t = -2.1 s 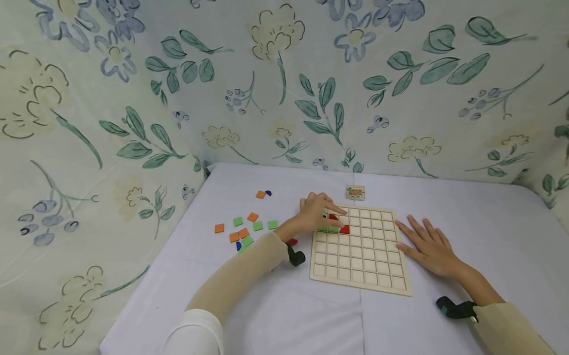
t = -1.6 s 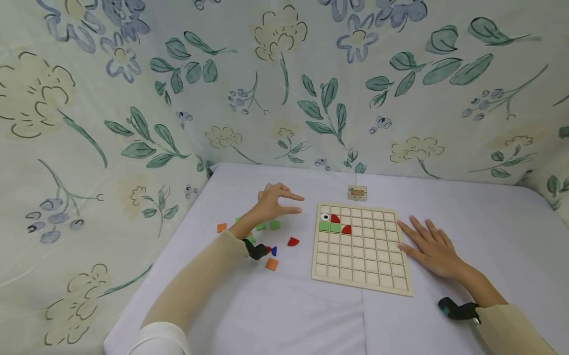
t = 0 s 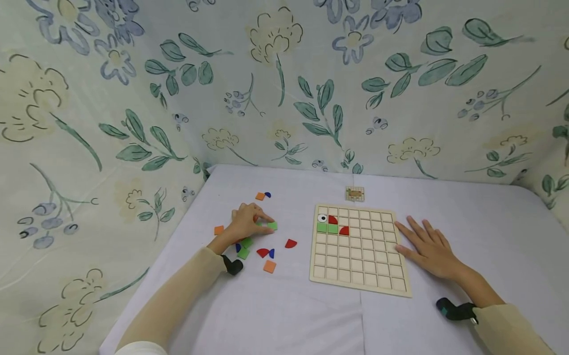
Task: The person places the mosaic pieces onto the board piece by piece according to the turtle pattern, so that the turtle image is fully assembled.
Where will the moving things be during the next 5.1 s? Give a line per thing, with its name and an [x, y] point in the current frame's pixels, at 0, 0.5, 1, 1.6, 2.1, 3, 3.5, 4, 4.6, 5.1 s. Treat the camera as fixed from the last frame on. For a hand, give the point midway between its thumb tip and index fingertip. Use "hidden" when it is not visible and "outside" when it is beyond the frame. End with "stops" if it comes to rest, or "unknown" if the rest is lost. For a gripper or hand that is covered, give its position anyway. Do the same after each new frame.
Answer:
green square tile: [272, 226] [273, 226] [274, 226] [281, 217] [312, 214] [353, 228] stops
left hand: [277, 227] [278, 227] [278, 227] [286, 219] [318, 216] [360, 228] [364, 232] [363, 233] [364, 233] [357, 221]

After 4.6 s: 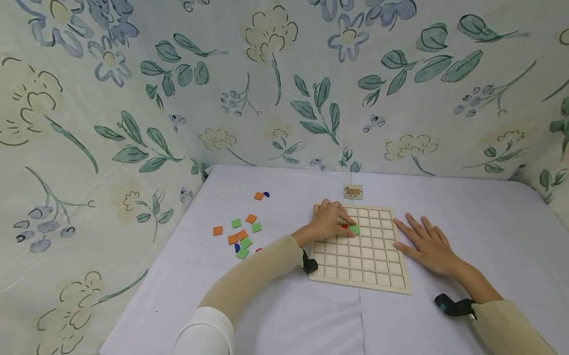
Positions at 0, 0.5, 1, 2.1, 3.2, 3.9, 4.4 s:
orange square tile: [259, 196] [259, 196] [259, 196] [259, 196] [261, 195] [291, 198] [319, 206]
left hand: [362, 231] [355, 220] [309, 199] [262, 196] [264, 197] [294, 198] [323, 206]

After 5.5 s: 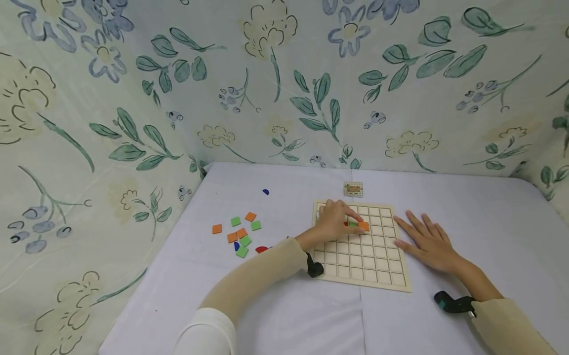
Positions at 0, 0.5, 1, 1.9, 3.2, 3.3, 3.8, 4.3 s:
left hand: [370, 228] [372, 230] [372, 231] [356, 216] [294, 241] [294, 241] [295, 243] [298, 240]

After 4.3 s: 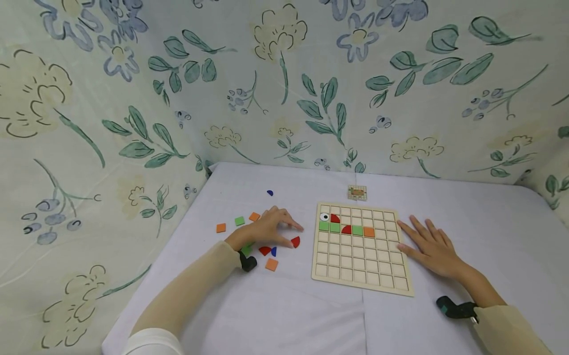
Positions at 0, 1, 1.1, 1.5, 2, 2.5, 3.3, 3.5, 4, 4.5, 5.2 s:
red quarter-circle tile: [295, 242] [298, 234] [301, 230] [315, 221] [336, 220] [356, 223] [379, 231] stops
left hand: [302, 241] [303, 236] [305, 232] [320, 223] [341, 222] [362, 226] [386, 233] stops

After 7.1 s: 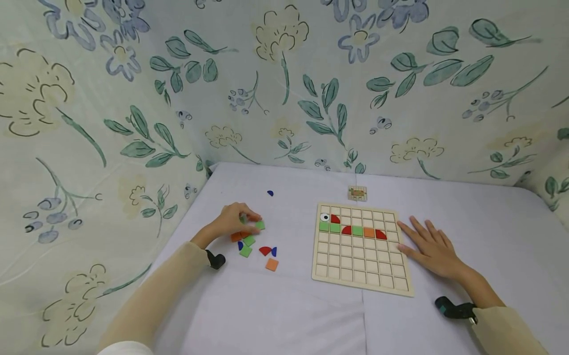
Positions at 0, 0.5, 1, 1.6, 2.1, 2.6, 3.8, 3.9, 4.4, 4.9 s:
green square tile: [260, 225] [260, 225] [264, 223] [298, 226] [316, 232] [324, 234] [335, 237] stops
left hand: [264, 225] [262, 226] [265, 225] [301, 227] [320, 234] [328, 236] [339, 239] [339, 239] [340, 239] [332, 226]

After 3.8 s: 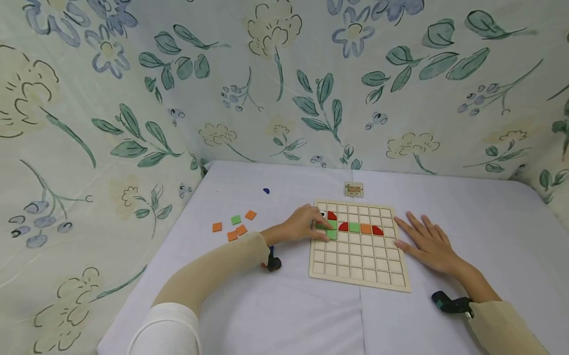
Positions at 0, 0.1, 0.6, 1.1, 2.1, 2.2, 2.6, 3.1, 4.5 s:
orange square tile: [251, 215] [251, 215] [251, 215] [251, 215] [251, 215] [251, 215] [250, 215] [253, 213] [326, 225]
left hand: [336, 236] [336, 236] [337, 236] [328, 223] [260, 213] [257, 214] [254, 215] [255, 213] [330, 228]

